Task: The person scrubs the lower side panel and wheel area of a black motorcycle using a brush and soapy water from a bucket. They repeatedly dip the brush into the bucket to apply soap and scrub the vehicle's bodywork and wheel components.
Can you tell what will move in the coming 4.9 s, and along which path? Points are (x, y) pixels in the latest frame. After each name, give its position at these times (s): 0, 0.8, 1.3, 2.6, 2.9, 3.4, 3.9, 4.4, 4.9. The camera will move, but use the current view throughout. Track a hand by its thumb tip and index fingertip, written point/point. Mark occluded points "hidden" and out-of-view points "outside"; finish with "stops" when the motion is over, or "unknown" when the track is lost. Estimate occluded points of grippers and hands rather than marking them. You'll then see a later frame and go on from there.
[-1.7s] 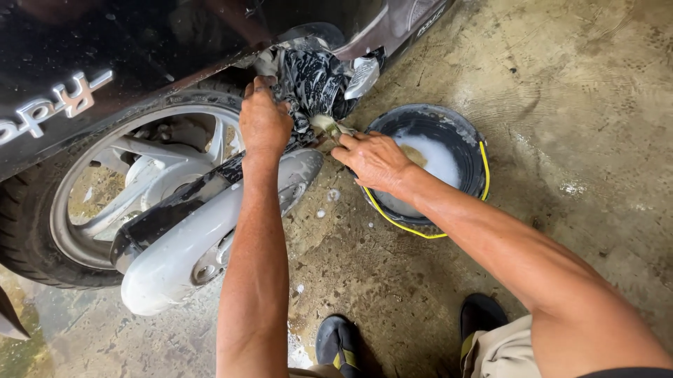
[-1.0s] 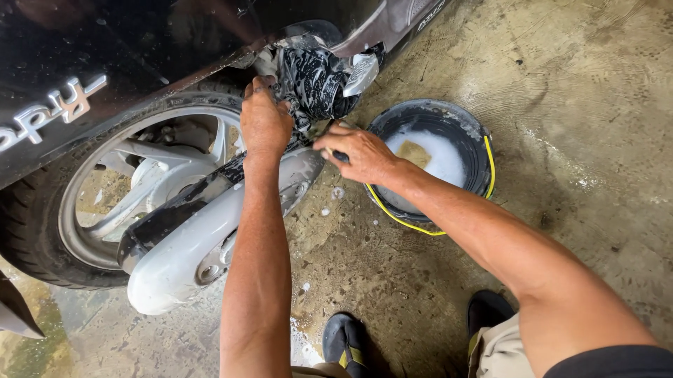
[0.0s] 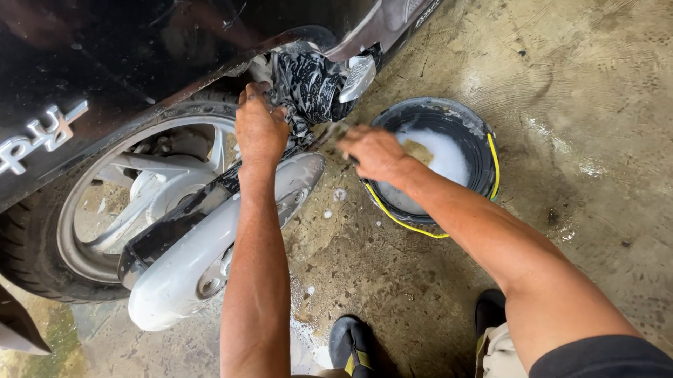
paintbrush with pale bristles and dark handle: (341, 145) (363, 119) (371, 114) (370, 108) (373, 106) (372, 107) (372, 109) (361, 127) (355, 140)
left hand: (282, 112)/(265, 93) (283, 112)/(261, 92) (283, 112)/(264, 91) (279, 112)/(274, 86) (279, 113)/(272, 88) (281, 115)/(271, 87) (309, 110)/(269, 89) (307, 109)/(267, 89) (303, 113)/(268, 91)
right hand: (350, 153)/(346, 144) (372, 137)/(361, 125) (373, 125)/(370, 112) (382, 137)/(367, 122) (387, 141)/(369, 114) (398, 138)/(372, 109) (391, 149)/(366, 115) (384, 141)/(359, 130) (382, 164)/(355, 146)

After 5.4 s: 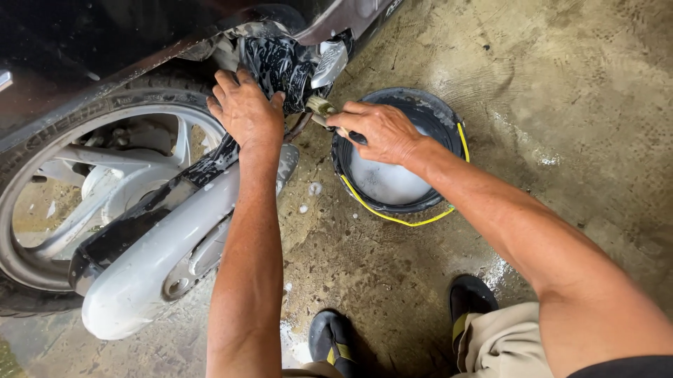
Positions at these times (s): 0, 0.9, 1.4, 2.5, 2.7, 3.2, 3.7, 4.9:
paintbrush with pale bristles and dark handle: (332, 117) (396, 121) (406, 155) (335, 109) (332, 108) (338, 100) (339, 96) (332, 110)
left hand: (277, 96)/(238, 74) (362, 149)/(355, 143) (368, 185)/(359, 176) (287, 98)/(270, 45) (289, 99)/(279, 44) (273, 96)/(290, 56) (257, 84)/(271, 62) (268, 86)/(273, 62)
right hand: (352, 130)/(331, 119) (388, 132)/(395, 132) (403, 166)/(410, 167) (349, 125)/(336, 111) (346, 120)/(331, 106) (353, 128)/(332, 110) (355, 121)/(332, 110) (349, 124)/(335, 120)

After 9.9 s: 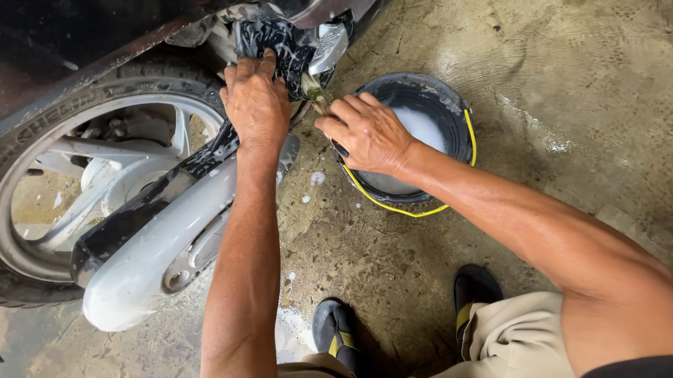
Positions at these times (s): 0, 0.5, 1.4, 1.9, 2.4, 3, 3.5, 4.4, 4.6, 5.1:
paintbrush with pale bristles and dark handle: (321, 105) (321, 105) (332, 100) (328, 101) (331, 94) (342, 86) (341, 98) (343, 89) (338, 96) (339, 85)
right hand: (340, 121)/(329, 117) (347, 128)/(328, 120) (346, 114)/(327, 102) (352, 119)/(331, 112) (354, 114)/(332, 104) (360, 116)/(345, 109) (363, 118)/(347, 114) (366, 112)/(348, 106) (364, 110)/(342, 103) (363, 108)/(347, 104)

